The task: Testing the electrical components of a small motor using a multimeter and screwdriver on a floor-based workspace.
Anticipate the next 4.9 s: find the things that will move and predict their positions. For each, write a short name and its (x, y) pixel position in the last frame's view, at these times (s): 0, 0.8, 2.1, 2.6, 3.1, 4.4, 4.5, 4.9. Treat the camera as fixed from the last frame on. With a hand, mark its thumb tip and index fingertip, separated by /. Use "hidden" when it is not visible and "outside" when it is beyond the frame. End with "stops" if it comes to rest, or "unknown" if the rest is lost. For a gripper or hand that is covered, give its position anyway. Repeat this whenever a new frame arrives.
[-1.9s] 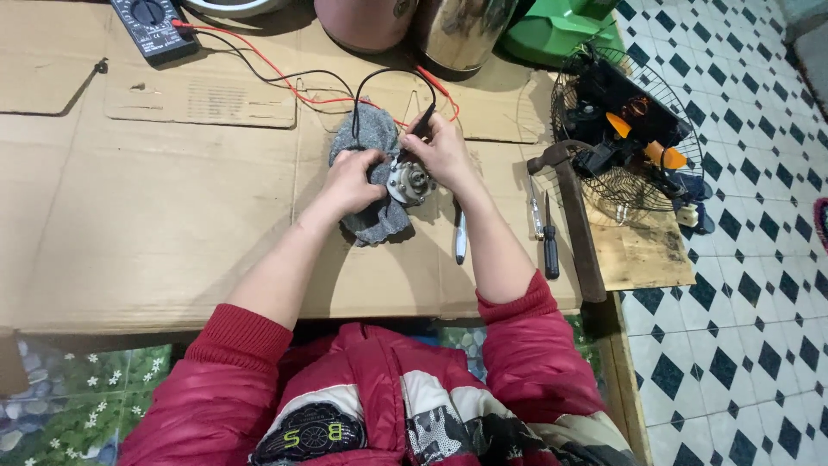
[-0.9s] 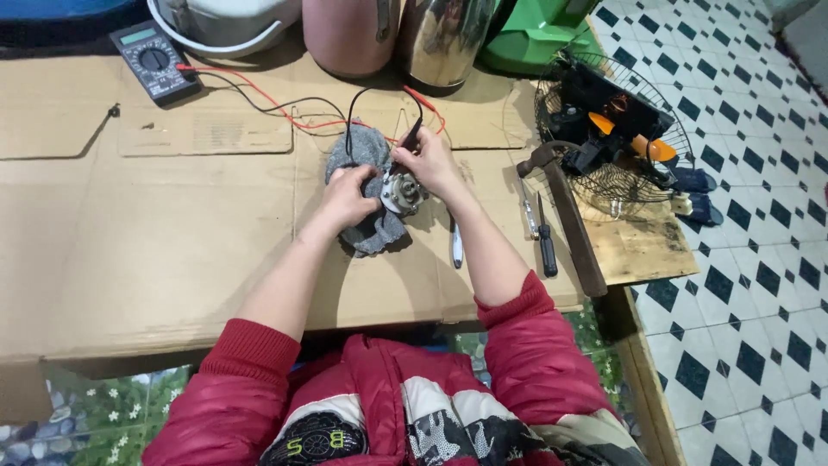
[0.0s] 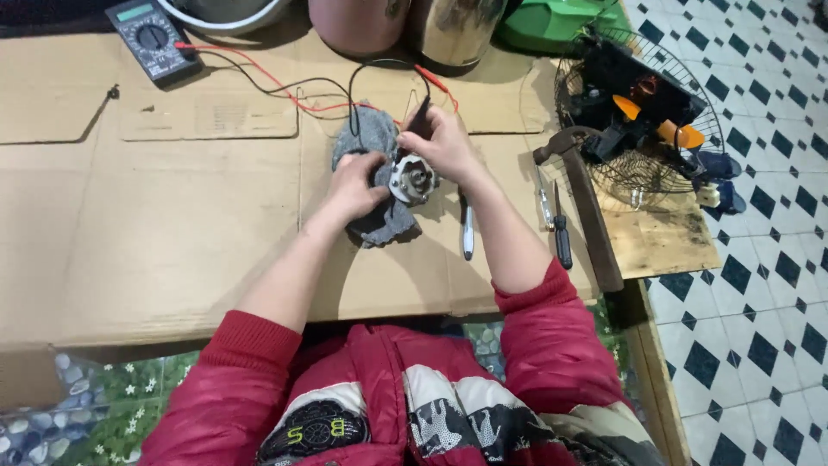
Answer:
black multimeter probe: (418, 122) (404, 133) (404, 136) (407, 127) (411, 132) (412, 131) (413, 135) (421, 131)
right hand: (399, 144)/(404, 134) (395, 156)/(393, 147) (394, 160)/(395, 151) (395, 155)/(398, 145) (398, 157)/(402, 147) (400, 154)/(401, 145) (400, 157)/(402, 147) (404, 147)/(408, 142)

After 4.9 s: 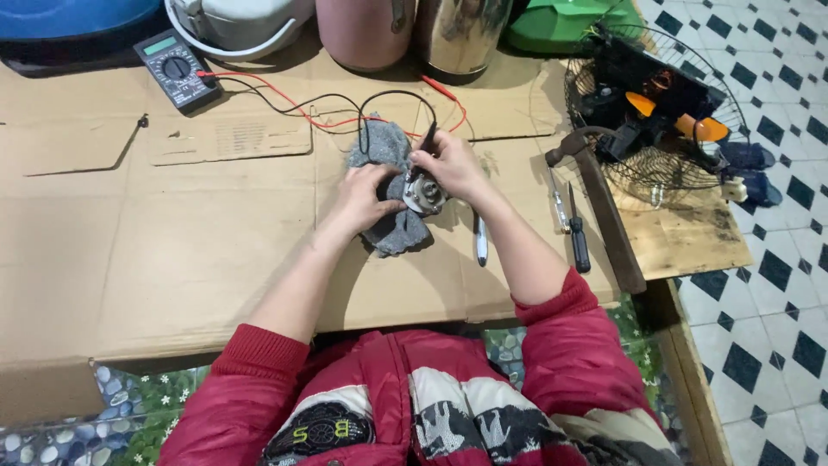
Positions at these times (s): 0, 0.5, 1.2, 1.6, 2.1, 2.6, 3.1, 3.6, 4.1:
black multimeter probe: (427, 142) (423, 145) (432, 138) (434, 136) (431, 144) (459, 150) (455, 156) (457, 196) (455, 208)
left hand: (399, 210)/(398, 174) (393, 210)/(392, 178) (392, 209)/(395, 178) (386, 207)/(388, 178) (388, 207)/(390, 182) (378, 206)/(379, 179) stops
right hand: (411, 158)/(415, 153) (407, 157)/(409, 154) (417, 142)/(420, 140) (417, 140)/(421, 137) (416, 154)/(419, 148) (446, 147)/(454, 143) (435, 157)/(445, 150) (432, 194)/(433, 193) (430, 209)/(437, 206)

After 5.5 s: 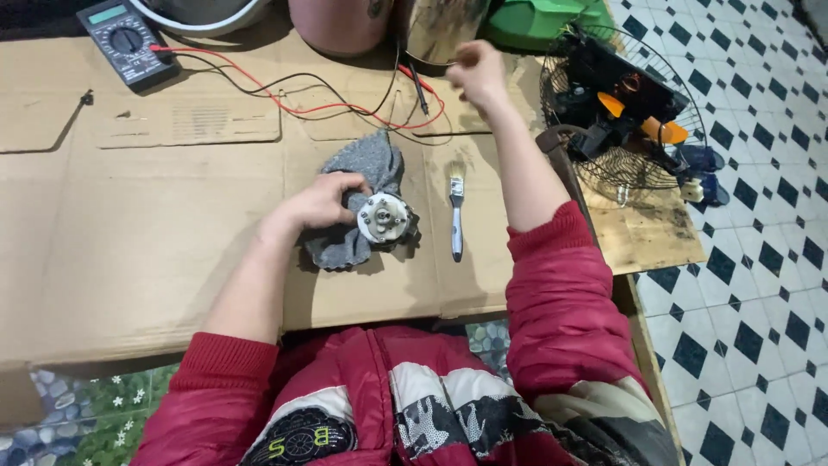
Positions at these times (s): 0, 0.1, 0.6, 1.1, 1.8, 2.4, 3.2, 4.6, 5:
small motor with white end cap: (380, 216) (382, 222) (389, 209) (390, 205) (384, 194) (388, 193) (385, 194) (379, 194) (386, 191)
grey cloth rag: (343, 241) (343, 246) (359, 241) (369, 235) stops
black-handled screwdriver: (540, 235) (540, 235) (540, 235) (561, 220) (545, 210) (529, 221) (414, 205) (394, 193) (403, 219)
left hand: (350, 222)/(365, 199) (351, 226)/(366, 204) (365, 223)/(372, 193) stops
right hand: (453, 78)/(459, 58) (451, 113)/(447, 101) (501, 157)/(507, 114) (544, 243)/(560, 229) (526, 237)/(523, 226) (517, 229)/(523, 215) (405, 208)/(406, 195) (371, 206)/(382, 167) (400, 235)/(394, 217)

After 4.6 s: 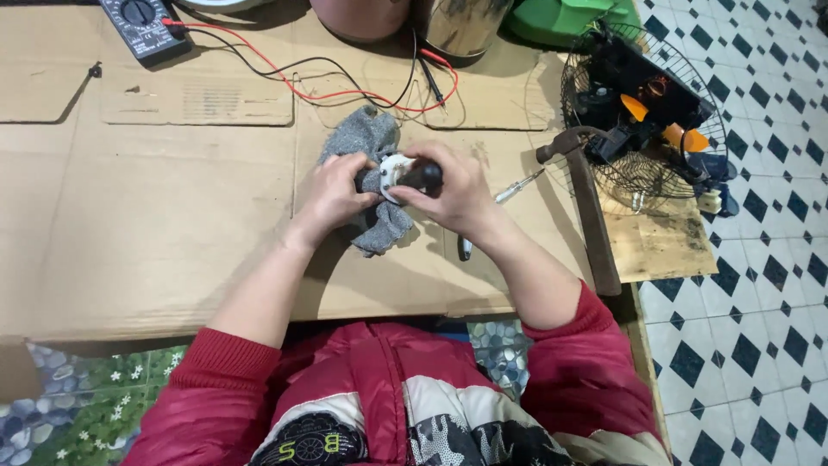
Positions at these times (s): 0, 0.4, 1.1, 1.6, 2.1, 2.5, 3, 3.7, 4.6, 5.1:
black-handled screwdriver: (419, 177) (424, 205) (439, 207) (422, 181) (423, 184) (399, 185) (422, 186) (431, 185) (441, 210) (441, 198)
right hand: (387, 190)/(401, 148) (415, 222)/(410, 203) (446, 199)/(415, 215) (411, 197)/(410, 176) (409, 194)/(411, 180) (380, 197)/(383, 167) (416, 196)/(404, 185) (427, 200)/(415, 188) (432, 214)/(424, 205) (432, 206)/(425, 195)

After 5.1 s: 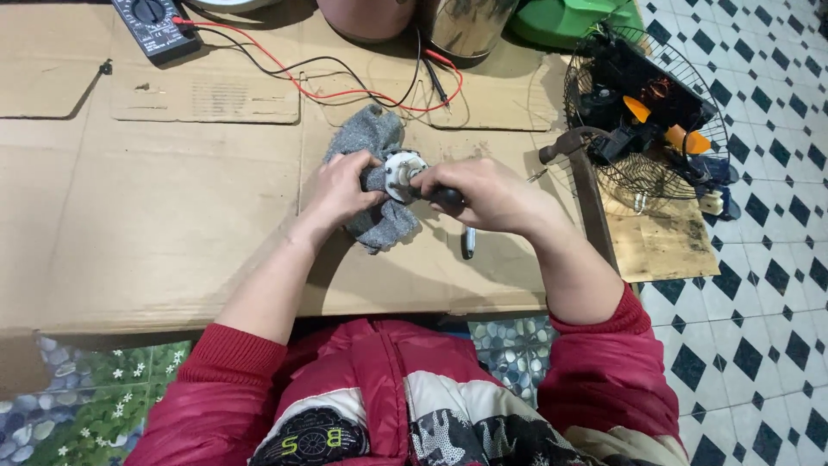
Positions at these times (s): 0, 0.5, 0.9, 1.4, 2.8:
black-handled screwdriver: (441, 195) (430, 185) (428, 186) (414, 171) (435, 146)
right hand: (432, 204)/(425, 193) (429, 200)/(417, 183) (428, 200)/(418, 184) (401, 191)/(411, 165) (403, 152)/(424, 137)

